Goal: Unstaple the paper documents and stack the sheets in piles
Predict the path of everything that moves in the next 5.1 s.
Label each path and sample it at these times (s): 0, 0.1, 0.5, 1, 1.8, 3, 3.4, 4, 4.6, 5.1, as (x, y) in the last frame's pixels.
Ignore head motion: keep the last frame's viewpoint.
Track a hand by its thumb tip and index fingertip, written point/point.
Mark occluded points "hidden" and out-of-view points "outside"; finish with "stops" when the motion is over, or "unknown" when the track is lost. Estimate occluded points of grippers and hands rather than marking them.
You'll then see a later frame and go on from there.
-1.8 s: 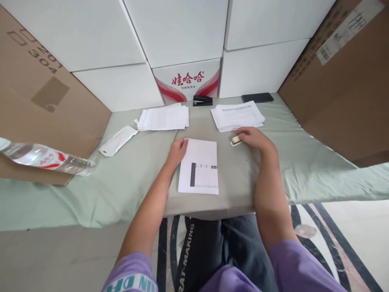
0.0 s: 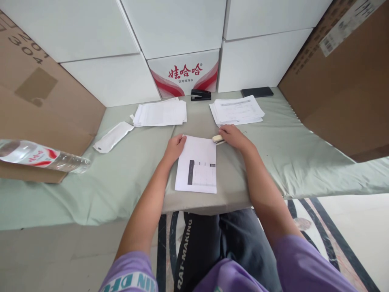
paper document with black bar: (197, 164) (197, 164) (197, 164) (197, 164) (203, 169) (204, 170) (205, 169) (204, 170) (201, 132) (200, 117)
cream stapler: hidden hidden (219, 139) (218, 138) (217, 137) (214, 139) (214, 137) (217, 136) (221, 135) (225, 133)
left hand: (187, 137)/(182, 145) (187, 138)/(182, 145) (187, 137)/(182, 145) (186, 138)/(181, 145) (214, 137)/(211, 139) (215, 139)/(207, 139) (215, 138)/(209, 139) (212, 144)/(211, 142) (176, 117)/(174, 119) (170, 117)/(169, 126)

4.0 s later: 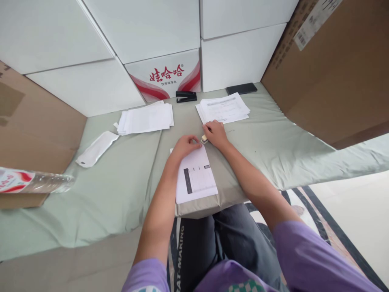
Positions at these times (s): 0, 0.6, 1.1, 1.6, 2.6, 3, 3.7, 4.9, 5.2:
paper document with black bar: (196, 173) (188, 135) (185, 120) (195, 112) (212, 99) (233, 100) (227, 108) stops
left hand: (201, 145)/(200, 144) (161, 122)/(159, 125) (154, 123)/(155, 132) (174, 123)/(170, 126) (193, 132)/(188, 127) (192, 133)/(189, 128) (193, 133)/(190, 130) (177, 131)/(177, 128) (169, 134)/(167, 124)
right hand: (204, 126)/(206, 134) (209, 118)/(203, 131) (201, 126)/(201, 123) (214, 111)/(215, 114) (221, 110)/(226, 114) (238, 107)/(242, 112) (227, 114)/(232, 113) (221, 121)/(214, 117) (223, 124)/(214, 116)

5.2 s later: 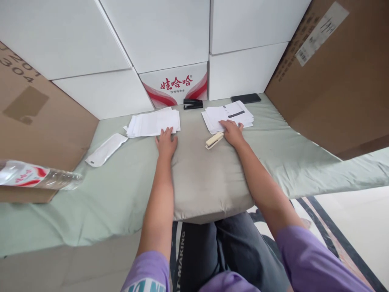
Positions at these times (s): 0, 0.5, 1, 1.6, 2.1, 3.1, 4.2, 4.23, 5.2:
paper document with round stamps: (154, 122) (154, 122) (154, 122) (154, 122) (158, 122) (163, 123) (217, 121) (217, 121) (203, 130)
left hand: (175, 138)/(173, 129) (177, 137)/(177, 130) (177, 137)/(179, 131) (179, 138)/(180, 132) (177, 136)/(178, 129) (164, 126)/(163, 123) (174, 139)/(175, 133) (173, 139)/(174, 132) (208, 145)/(211, 143)
right hand: (227, 131)/(218, 123) (230, 128)/(224, 117) (230, 125)/(225, 117) (229, 125)/(226, 117) (230, 125)/(226, 117) (227, 122)/(221, 117) (220, 129)/(224, 128) (220, 129)/(224, 128) (211, 128)/(208, 135)

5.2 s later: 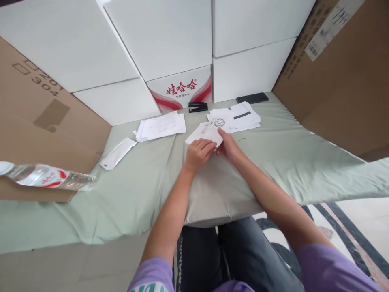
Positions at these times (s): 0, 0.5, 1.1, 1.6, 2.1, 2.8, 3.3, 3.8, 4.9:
paper document with round stamps: (206, 133) (194, 134) (197, 143) (196, 143) (198, 141) (208, 165) (213, 172) (210, 173) (205, 155)
left hand: (213, 148)/(216, 146) (178, 133)/(172, 124) (178, 136)/(177, 133) (187, 140)/(186, 137) (184, 137)/(185, 136) (198, 154)/(199, 153) (201, 154)/(202, 155) (201, 157)/(202, 156) (189, 153)/(189, 147)
right hand: (215, 130)/(213, 138) (215, 140)/(211, 143) (210, 139)/(208, 136) (211, 139)/(207, 143) (212, 137)/(211, 140) (214, 150)/(208, 139) (211, 143)/(215, 146) (219, 143)/(220, 146) (225, 151)/(223, 153)

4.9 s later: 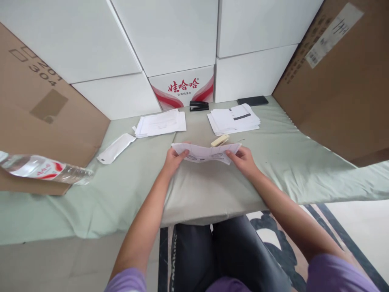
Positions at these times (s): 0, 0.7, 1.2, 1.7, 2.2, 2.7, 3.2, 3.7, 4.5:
cream stapler: (220, 140) (220, 140) (220, 140) (213, 142) (212, 144) (211, 146) (210, 145) hidden hidden
paper document with round stamps: (205, 153) (194, 167) (192, 158) (192, 158) (189, 159) (190, 159) stops
left hand: (190, 150)/(189, 145) (184, 157)/(183, 157) (181, 153)/(179, 153) (180, 154)/(180, 153) (178, 153)/(178, 152) (177, 154)/(179, 153) (178, 154)/(179, 153) (171, 149)/(170, 144) (212, 149)/(209, 150)
right hand: (225, 149)/(223, 152) (233, 140)/(234, 139) (237, 139)/(237, 137) (206, 134)/(207, 137) (208, 131)/(206, 134) (206, 133)/(204, 136) (206, 133)/(204, 136) (210, 138)/(206, 136) (209, 134)/(209, 132)

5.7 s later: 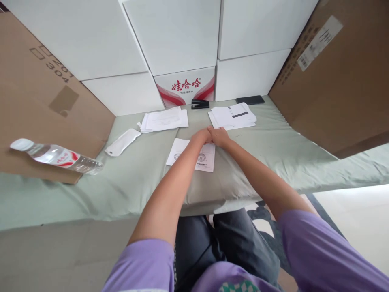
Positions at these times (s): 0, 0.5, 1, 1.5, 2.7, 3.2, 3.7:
cream stapler: hidden hidden (221, 134) (231, 126) stops
paper document with round stamps: (192, 155) (193, 154) (192, 155) (196, 148) (188, 145) (205, 115) (206, 111)
left hand: (220, 140)/(214, 138) (212, 144)/(210, 141) (213, 146)/(212, 144) (199, 131)/(197, 129) (177, 122)/(175, 125) (190, 128)/(189, 129) (193, 124)/(194, 128)
right hand: (209, 132)/(207, 132) (207, 130)/(208, 135) (220, 122)/(217, 129) (211, 127)/(212, 136) (197, 144)/(200, 149) (219, 116)/(218, 122) (223, 114)/(225, 120)

